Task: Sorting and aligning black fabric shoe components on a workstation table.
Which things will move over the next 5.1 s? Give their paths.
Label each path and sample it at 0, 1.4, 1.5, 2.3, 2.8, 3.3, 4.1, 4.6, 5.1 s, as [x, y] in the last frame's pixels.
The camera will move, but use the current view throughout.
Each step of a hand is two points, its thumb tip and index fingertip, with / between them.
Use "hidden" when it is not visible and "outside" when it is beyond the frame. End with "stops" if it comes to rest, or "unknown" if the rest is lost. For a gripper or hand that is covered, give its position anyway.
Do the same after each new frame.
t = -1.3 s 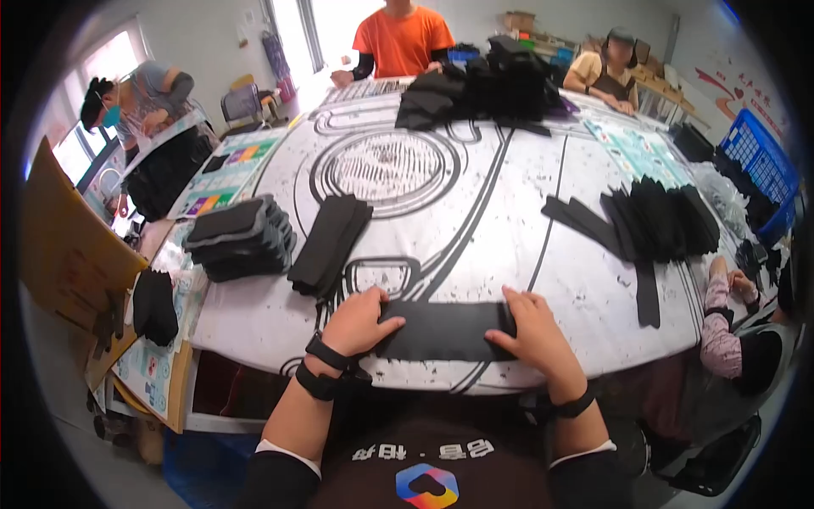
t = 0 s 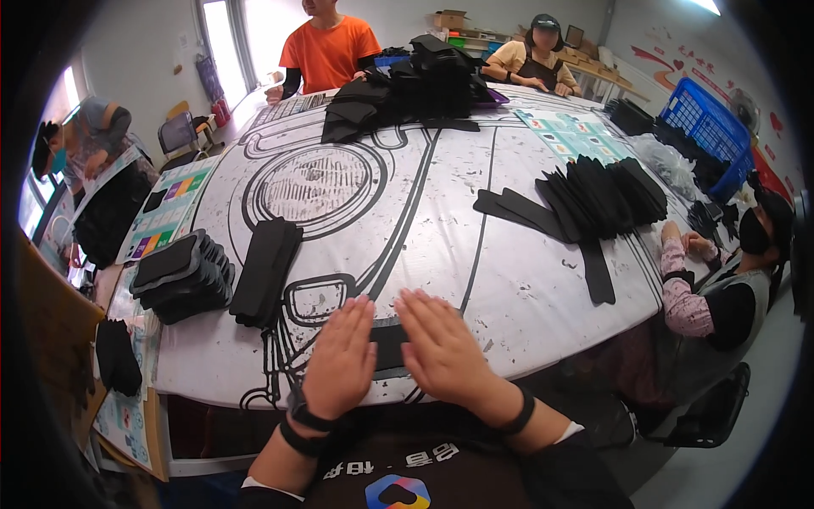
black fabric shoe piece with grey border: [389, 346] [392, 344] [392, 345] [387, 349] [396, 352] [390, 363] [387, 363] [347, 346] [193, 294]
left hand: [367, 348]/[371, 306] [375, 367]/[369, 332] [374, 366]/[369, 332] [361, 366]/[357, 335] [361, 372]/[348, 333] [329, 375]/[329, 358] [332, 386]/[328, 371] [298, 377]/[295, 363] [163, 346]/[148, 332]
right hand: [410, 349]/[401, 309] [413, 354]/[408, 320] [413, 352]/[409, 320] [418, 351]/[417, 327] [445, 348]/[456, 311] [459, 360]/[465, 328] [471, 343]/[475, 335] [479, 345]/[509, 301] [500, 340]/[495, 326]

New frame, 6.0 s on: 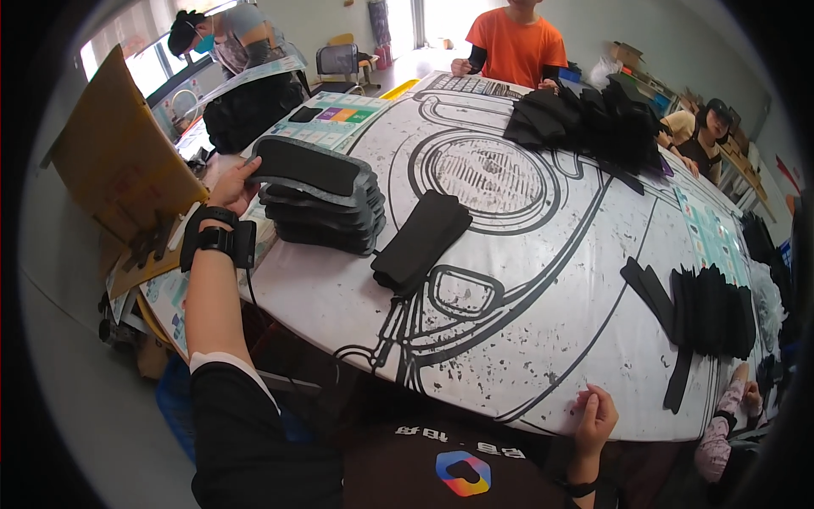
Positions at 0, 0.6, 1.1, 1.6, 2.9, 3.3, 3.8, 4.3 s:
black fabric shoe piece with grey border: [312, 169] [319, 182] [327, 185] [325, 185] stops
left hand: [256, 156]/[262, 158] [278, 172]/[276, 173] [303, 203]/[300, 197] [307, 208]/[305, 205] [269, 326]/[271, 323] [397, 351]/[400, 344] [446, 374]/[457, 368] [437, 372]/[445, 370]

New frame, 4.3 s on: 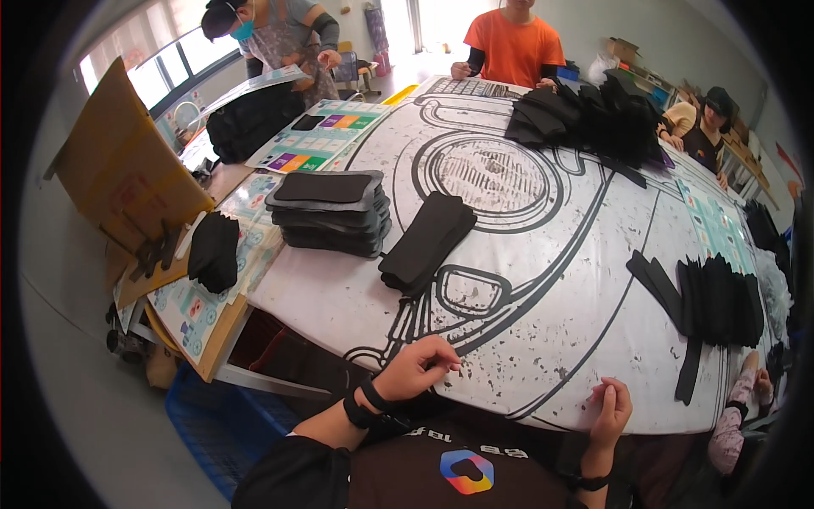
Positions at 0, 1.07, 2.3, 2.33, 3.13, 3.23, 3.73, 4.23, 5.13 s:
left hand: [447, 368]/[455, 365] [436, 365]/[440, 357] [407, 287]/[405, 275] [417, 281]/[416, 268] [531, 274]/[535, 268] [533, 281]/[538, 275] [539, 284]/[543, 284] [539, 287]/[543, 286] [530, 282]/[535, 280]
right hand: [609, 388]/[603, 379] [630, 465]/[611, 415] [681, 313]/[661, 311] [679, 308]/[660, 307] [570, 265]/[562, 266] [563, 269]/[555, 271] [552, 278]/[545, 274] outside outside

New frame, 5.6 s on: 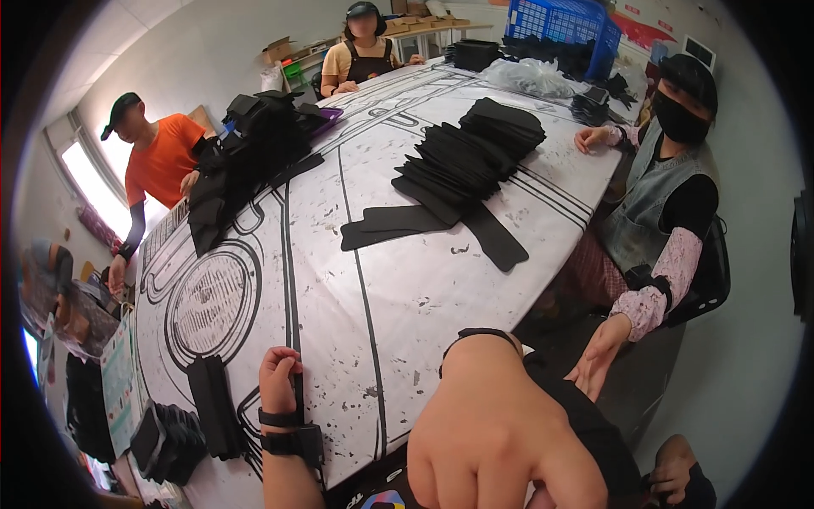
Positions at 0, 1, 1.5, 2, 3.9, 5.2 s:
left hand: [291, 359]/[292, 355] [301, 368]/[301, 363] [310, 367]/[313, 362] [315, 363]/[318, 357] [314, 364]/[318, 359] [303, 371]/[305, 365]
right hand: outside [399, 451]/[417, 490] [347, 450]/[355, 490] [262, 332]/[252, 332] [286, 259]/[286, 255] [310, 434]/[265, 488]

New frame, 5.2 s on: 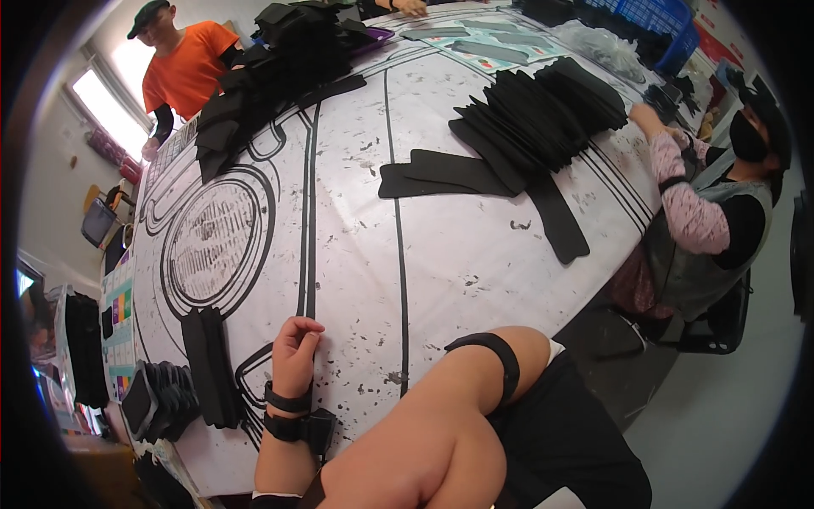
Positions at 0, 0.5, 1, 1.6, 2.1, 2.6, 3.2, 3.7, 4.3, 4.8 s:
left hand: [315, 335]/[317, 329] [316, 334]/[319, 329] [318, 335]/[320, 330] [322, 333]/[325, 328] [334, 323]/[338, 314] [331, 323]/[335, 315] [332, 325]/[338, 317] [329, 327]/[333, 318] [331, 323]/[322, 315] [326, 322]/[323, 315]
right hand: outside outside outside [299, 489]/outside [312, 287]/[302, 291] [340, 294]/[333, 297] [342, 294]/[335, 297] [338, 299]/[332, 301] stops

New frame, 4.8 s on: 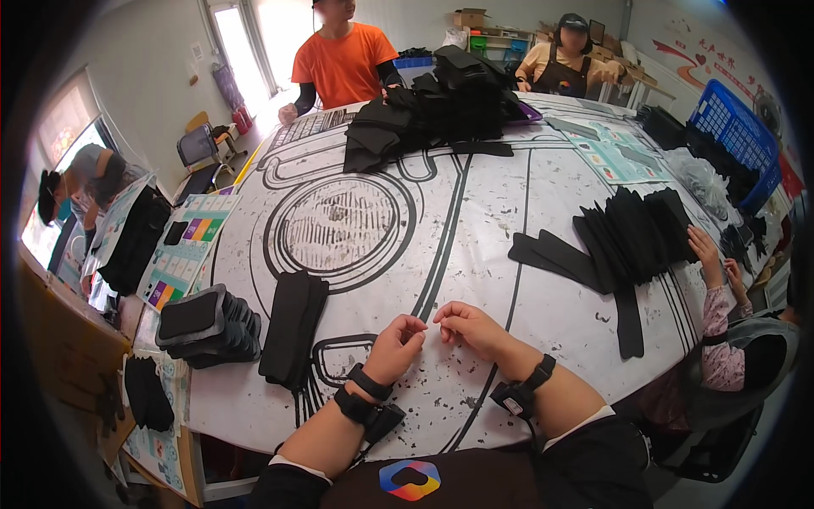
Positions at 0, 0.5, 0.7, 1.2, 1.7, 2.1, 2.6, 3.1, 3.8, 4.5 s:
right hand: [442, 322]/[435, 323] [443, 322]/[435, 323] [443, 322]/[434, 321] [443, 323]/[434, 322] [441, 322]/[433, 321] [480, 342]/[535, 283] [734, 222]/[764, 195] [582, 198]/[607, 190] [472, 308]/[475, 306] [468, 316]/[468, 312]

